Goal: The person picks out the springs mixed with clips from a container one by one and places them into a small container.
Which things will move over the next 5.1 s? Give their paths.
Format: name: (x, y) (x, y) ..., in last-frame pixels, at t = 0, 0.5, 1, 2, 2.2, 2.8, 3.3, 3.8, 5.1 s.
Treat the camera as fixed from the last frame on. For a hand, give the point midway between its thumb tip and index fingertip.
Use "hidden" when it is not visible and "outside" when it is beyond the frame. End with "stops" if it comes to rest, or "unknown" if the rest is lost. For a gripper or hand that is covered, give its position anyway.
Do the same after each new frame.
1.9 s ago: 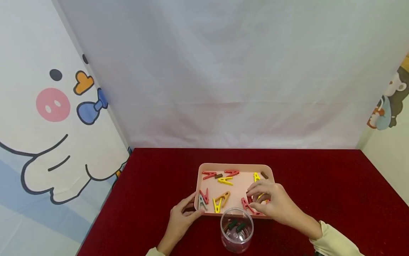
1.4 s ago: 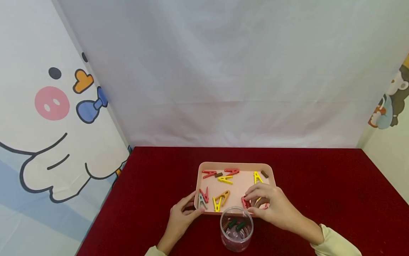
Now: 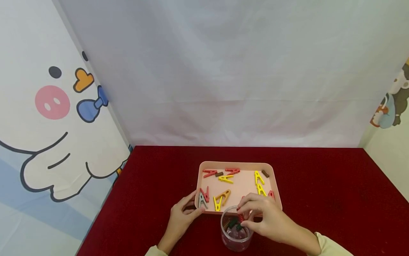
right hand: (234, 215) (232, 218) (231, 221) (232, 218) (233, 216) (236, 205) (238, 201) (241, 196) (247, 188)

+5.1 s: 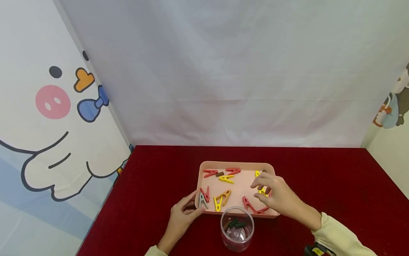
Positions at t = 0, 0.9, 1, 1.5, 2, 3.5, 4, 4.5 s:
right hand: (248, 188) (252, 176) (252, 175) (254, 170) (253, 169) (258, 174) (257, 171) (260, 171)

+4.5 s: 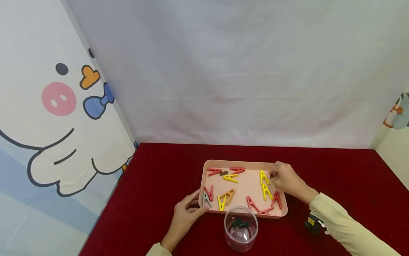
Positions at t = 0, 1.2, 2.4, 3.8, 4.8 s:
brown spring: (272, 175) (273, 179) (270, 189) (263, 201) (254, 207)
right hand: (265, 173) (265, 178) (262, 187) (256, 198) (247, 203)

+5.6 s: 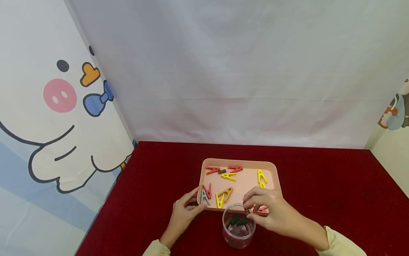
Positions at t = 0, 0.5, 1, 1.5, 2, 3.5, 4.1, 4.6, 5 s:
right hand: (240, 208) (236, 212) (235, 214) (232, 197) (231, 189) (227, 172) (223, 169) (220, 168) (218, 168)

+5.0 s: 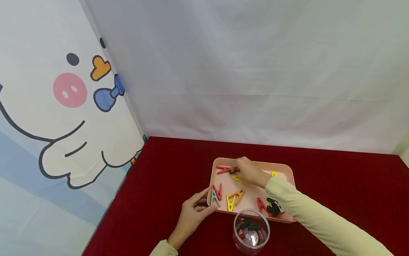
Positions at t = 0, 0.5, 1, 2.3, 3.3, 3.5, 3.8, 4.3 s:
brown spring: (233, 171) (233, 171) (235, 170) (245, 177) (251, 187) (253, 188) (254, 191) (256, 194)
right hand: (229, 170) (228, 170) (230, 170) (239, 175) (247, 185) (249, 186) (249, 189) (253, 192)

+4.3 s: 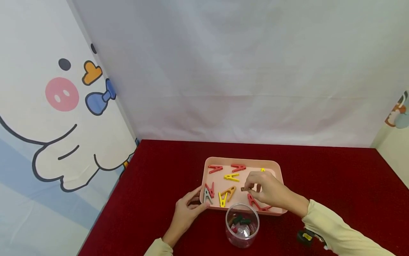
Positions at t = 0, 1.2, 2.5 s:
brown spring: (245, 189) (249, 197) (247, 214)
right hand: (243, 187) (245, 196) (244, 212)

